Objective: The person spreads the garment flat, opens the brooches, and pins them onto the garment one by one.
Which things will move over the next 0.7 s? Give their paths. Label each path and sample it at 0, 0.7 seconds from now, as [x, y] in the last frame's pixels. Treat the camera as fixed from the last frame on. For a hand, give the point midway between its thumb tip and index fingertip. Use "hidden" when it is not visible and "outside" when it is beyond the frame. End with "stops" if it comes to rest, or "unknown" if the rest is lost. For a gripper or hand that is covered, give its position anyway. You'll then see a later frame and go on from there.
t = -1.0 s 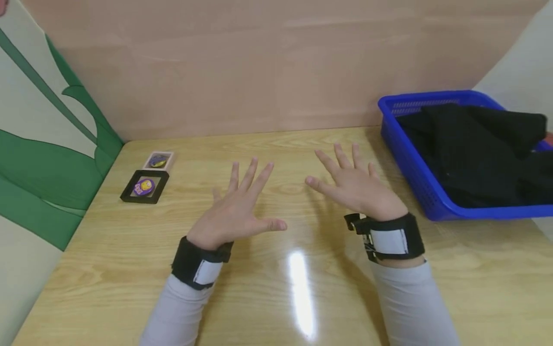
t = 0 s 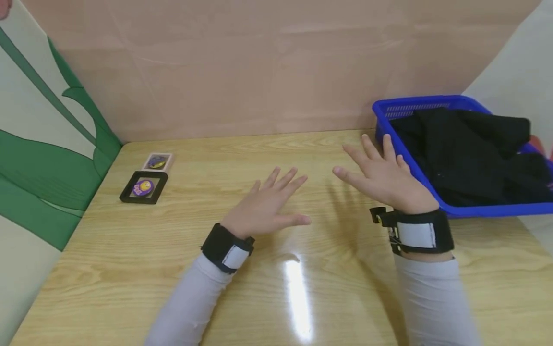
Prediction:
left hand: [324, 196] [359, 203]
right hand: [353, 156] [378, 143]

